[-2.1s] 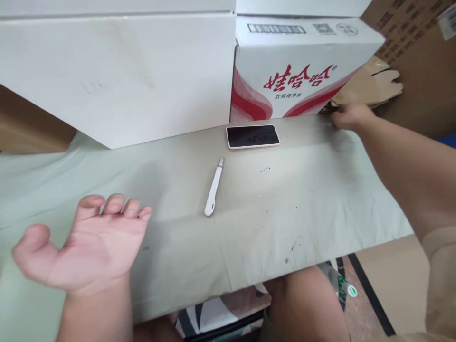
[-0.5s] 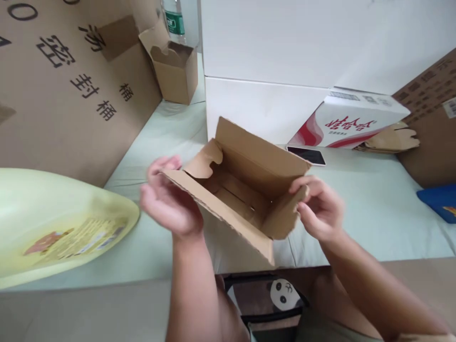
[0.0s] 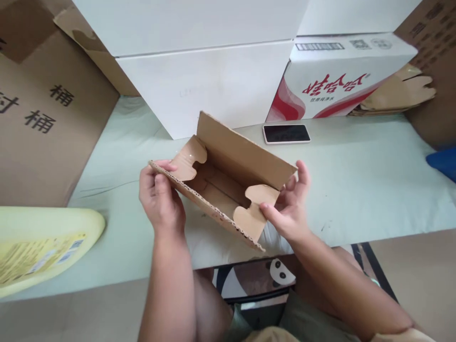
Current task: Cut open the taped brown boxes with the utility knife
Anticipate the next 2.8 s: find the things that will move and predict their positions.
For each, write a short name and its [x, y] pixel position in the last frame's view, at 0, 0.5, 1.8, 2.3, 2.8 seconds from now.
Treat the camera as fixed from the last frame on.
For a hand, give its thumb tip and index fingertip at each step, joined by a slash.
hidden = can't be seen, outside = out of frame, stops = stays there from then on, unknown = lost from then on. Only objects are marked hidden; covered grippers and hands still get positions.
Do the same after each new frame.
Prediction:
brown cardboard box with taped seam: [222, 182] [231, 196] [226, 196] [201, 161] [241, 171]
right hand: [260, 203]/[288, 165] [269, 219]/[257, 206] [283, 224]/[268, 186] [279, 230]/[253, 193] [276, 203]/[261, 168]

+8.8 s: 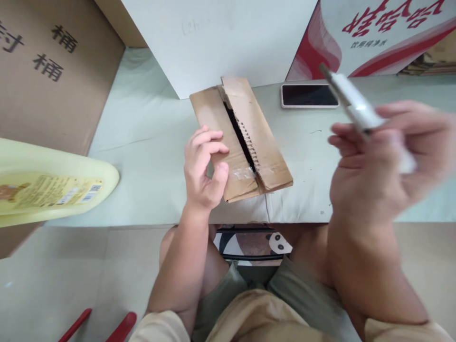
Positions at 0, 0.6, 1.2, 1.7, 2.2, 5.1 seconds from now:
brown cardboard box with taped seam: [241, 143] [231, 138] [212, 118] [223, 121] [242, 126] [196, 107]
left hand: [226, 164]/[229, 155] [204, 154]/[208, 153] [187, 138]/[176, 148] [169, 140]/[168, 154] [195, 144]/[196, 144] unknown

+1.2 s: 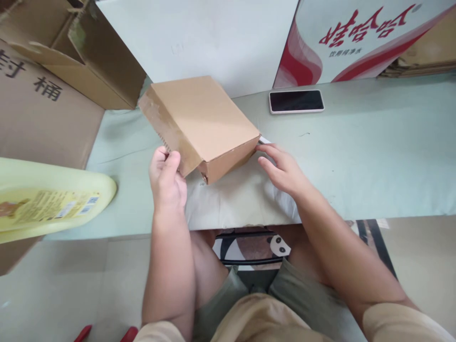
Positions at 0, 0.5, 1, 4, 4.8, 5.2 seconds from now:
brown cardboard box with taped seam: [203, 128] [214, 131] [232, 134] [188, 119] [197, 106] [428, 66]
left hand: [178, 149]/[169, 159] [162, 152]/[163, 164] [187, 154]/[188, 153] unknown
right hand: [258, 158]/[251, 150] [262, 162]/[254, 157] [256, 177]/[247, 165] [284, 135]/[284, 137] [254, 160]/[255, 167] [399, 192]/[400, 207]

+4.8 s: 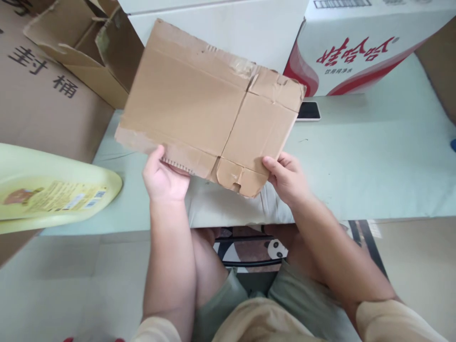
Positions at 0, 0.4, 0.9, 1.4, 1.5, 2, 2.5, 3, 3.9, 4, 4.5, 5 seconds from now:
brown cardboard box with taped seam: [210, 109] [403, 85] outside [400, 79] stops
brown cardboard box with taped seam: [89, 55] [89, 55] [89, 55] [89, 55] [89, 55] [89, 55] [89, 55] [88, 106] [236, 145] [236, 145] [236, 153] [220, 119]
left hand: [161, 144]/[168, 142] [142, 147]/[161, 141] [155, 146]/[172, 138] [161, 142]/[182, 137] [156, 144]/[178, 138] [111, 147]/[129, 148] [101, 145]/[114, 143] [80, 165]/[81, 171] [188, 129]/[175, 119] [194, 130]/[182, 119] [191, 138]/[197, 130] [172, 132]/[178, 134]
right hand: [262, 157]/[260, 166] [387, 185]/[389, 202] outside unknown

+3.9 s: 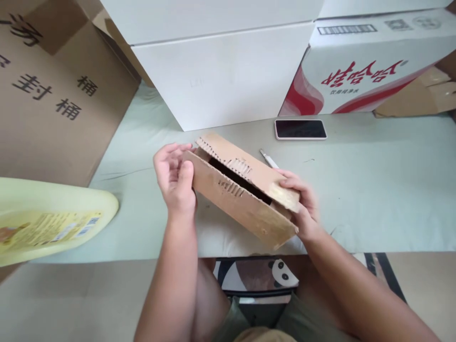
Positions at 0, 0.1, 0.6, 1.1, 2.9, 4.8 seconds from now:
brown cardboard box with taped seam: [242, 190] [241, 190] [245, 189] [225, 149] [236, 168] [236, 167]
white utility knife: [271, 161] [271, 161] [271, 161] hidden [279, 171] [307, 252]
left hand: [189, 161]/[176, 148] [195, 161]/[184, 147] [192, 166]/[199, 157] [173, 157]/[180, 158] [216, 183]/[208, 157] [216, 183]/[209, 156]
right hand: [287, 201]/[277, 187] [289, 205]/[277, 192] [295, 202]/[285, 178] [287, 204]/[265, 176] [280, 184]/[282, 170] [301, 250]/[290, 256]

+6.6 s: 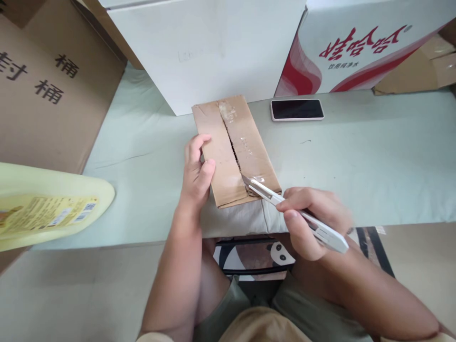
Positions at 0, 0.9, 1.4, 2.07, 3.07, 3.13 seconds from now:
white utility knife: [296, 214] [298, 210] [308, 215] [304, 207] [308, 207] [317, 206]
right hand: [284, 212]/[284, 222] [288, 205]/[288, 217] [295, 214]/[298, 226] [295, 204]/[294, 219] [295, 205]/[299, 220] [312, 197]/[306, 217]

